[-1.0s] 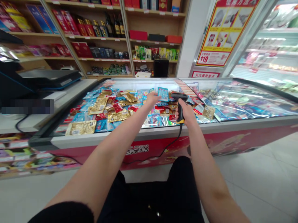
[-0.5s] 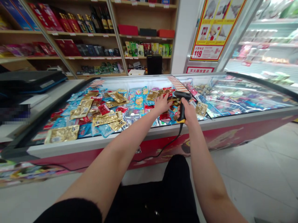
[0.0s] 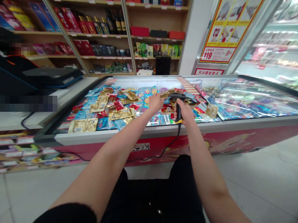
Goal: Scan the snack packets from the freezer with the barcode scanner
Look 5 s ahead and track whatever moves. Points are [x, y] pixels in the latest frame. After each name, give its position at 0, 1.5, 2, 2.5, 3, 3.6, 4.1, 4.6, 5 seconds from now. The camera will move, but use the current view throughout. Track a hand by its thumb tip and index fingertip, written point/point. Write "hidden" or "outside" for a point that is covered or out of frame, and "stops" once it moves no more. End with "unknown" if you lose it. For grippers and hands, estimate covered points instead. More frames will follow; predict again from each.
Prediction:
black and yellow barcode scanner: [178, 103] [135, 109] [137, 111] [138, 112] [150, 109] [190, 100] [170, 105] [139, 109] [130, 111]
gold foil snack packet: [100, 103] [119, 99] [126, 100] [128, 100] [151, 97] [178, 94] hidden hidden hidden
left hand: [163, 98]/[161, 93] [122, 101]/[119, 101] [125, 102]/[124, 101] [126, 102]/[126, 100] unknown
right hand: [176, 98]/[176, 104] [128, 106]/[135, 113] [130, 110]/[137, 117] [131, 111]/[138, 118] [144, 108]/[149, 114] [186, 97]/[188, 103] [164, 101]/[169, 108] [134, 107]/[137, 113] [124, 109]/[129, 114]

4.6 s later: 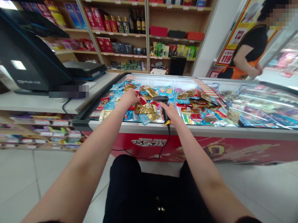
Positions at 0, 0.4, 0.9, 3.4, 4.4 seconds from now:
black and yellow barcode scanner: [163, 105] [155, 106] [160, 104] [202, 101] [162, 105]
small red snack packet: hidden [137, 95] [144, 91] hidden hidden
left hand: [139, 103]/[138, 99] [137, 102]/[134, 100] [147, 97]/[145, 97] unknown
right hand: [159, 103]/[162, 108] [151, 103]/[154, 108] [155, 102]/[159, 108] [197, 98]/[200, 104] [157, 103]/[160, 108]

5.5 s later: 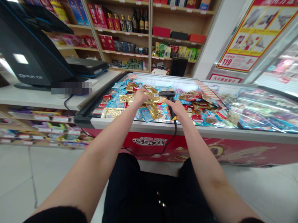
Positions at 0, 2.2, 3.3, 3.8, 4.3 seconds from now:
black and yellow barcode scanner: [169, 100] [206, 97] [171, 85] [174, 84] [174, 85]
gold foil snack packet: hidden [153, 91] [153, 91] [157, 83] [158, 86]
right hand: [163, 100]/[169, 105] [203, 94]/[205, 97] [171, 83]/[170, 87] [173, 80]/[173, 86] [172, 81]/[173, 87]

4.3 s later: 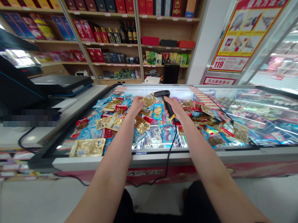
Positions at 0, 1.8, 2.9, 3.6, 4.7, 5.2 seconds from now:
black and yellow barcode scanner: [166, 100] [190, 95] [168, 100] [163, 103] stops
gold foil snack packet: [149, 100] [163, 100] hidden hidden hidden hidden
gold foil snack packet: hidden [137, 110] hidden [140, 102] [144, 102] [144, 102]
left hand: [144, 103]/[144, 99] [163, 101]/[157, 99] [147, 109]/[139, 106] [137, 100]/[135, 98] [142, 103]/[140, 100] [143, 104]/[140, 100]
right hand: [162, 96]/[165, 103] [191, 86]/[189, 95] [166, 94]/[167, 101] [163, 98]/[161, 104] [161, 96]/[161, 104] [160, 96]/[160, 104]

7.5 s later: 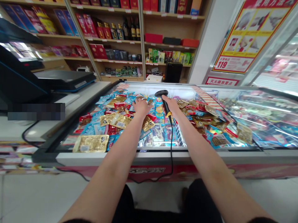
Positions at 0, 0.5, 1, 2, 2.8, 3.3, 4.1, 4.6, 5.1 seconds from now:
black and yellow barcode scanner: [164, 99] [166, 99] [162, 101] [162, 103] [162, 103] [162, 103] [200, 98] [186, 98] [164, 102]
small brown-gold snack packet: [140, 97] [148, 99] [146, 97] [146, 97] [146, 97] [146, 97] [182, 102] hidden hidden
left hand: [153, 105]/[147, 103] [146, 100]/[145, 101] [144, 98]/[143, 100] [144, 98]/[143, 100] [144, 98]/[142, 98] [144, 98]/[142, 98] [179, 104]/[179, 101] [160, 106]/[160, 102] unknown
right hand: [161, 95]/[163, 101] [162, 94]/[165, 101] [160, 98]/[164, 108] [159, 100]/[163, 107] [159, 101]/[164, 109] [159, 100]/[164, 108] [199, 91]/[198, 100] [183, 92]/[185, 101] [160, 98]/[164, 105]

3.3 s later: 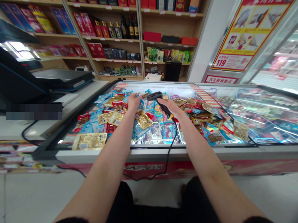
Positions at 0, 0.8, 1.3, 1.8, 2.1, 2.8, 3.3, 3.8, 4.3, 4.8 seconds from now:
black and yellow barcode scanner: [159, 102] [196, 95] [182, 96] [161, 101] [163, 100] [161, 100] [160, 100] [159, 100] [185, 96] [200, 100]
small brown-gold snack packet: [144, 96] [181, 100] hidden hidden hidden hidden hidden hidden hidden hidden
gold foil snack packet: [144, 121] [144, 121] [144, 121] [141, 119] [139, 118] [137, 95] [138, 95] [150, 96] [162, 96] [189, 102]
left hand: [141, 96]/[140, 97] [176, 102]/[177, 99] [158, 104]/[158, 100] unknown
right hand: [156, 98]/[161, 106] [196, 89]/[194, 98] [180, 90]/[182, 99] [157, 96]/[161, 103] [159, 95]/[162, 102] [158, 95]/[161, 105] [157, 95]/[160, 105] [157, 96]/[159, 105] [184, 90]/[182, 98] [200, 93]/[198, 101]

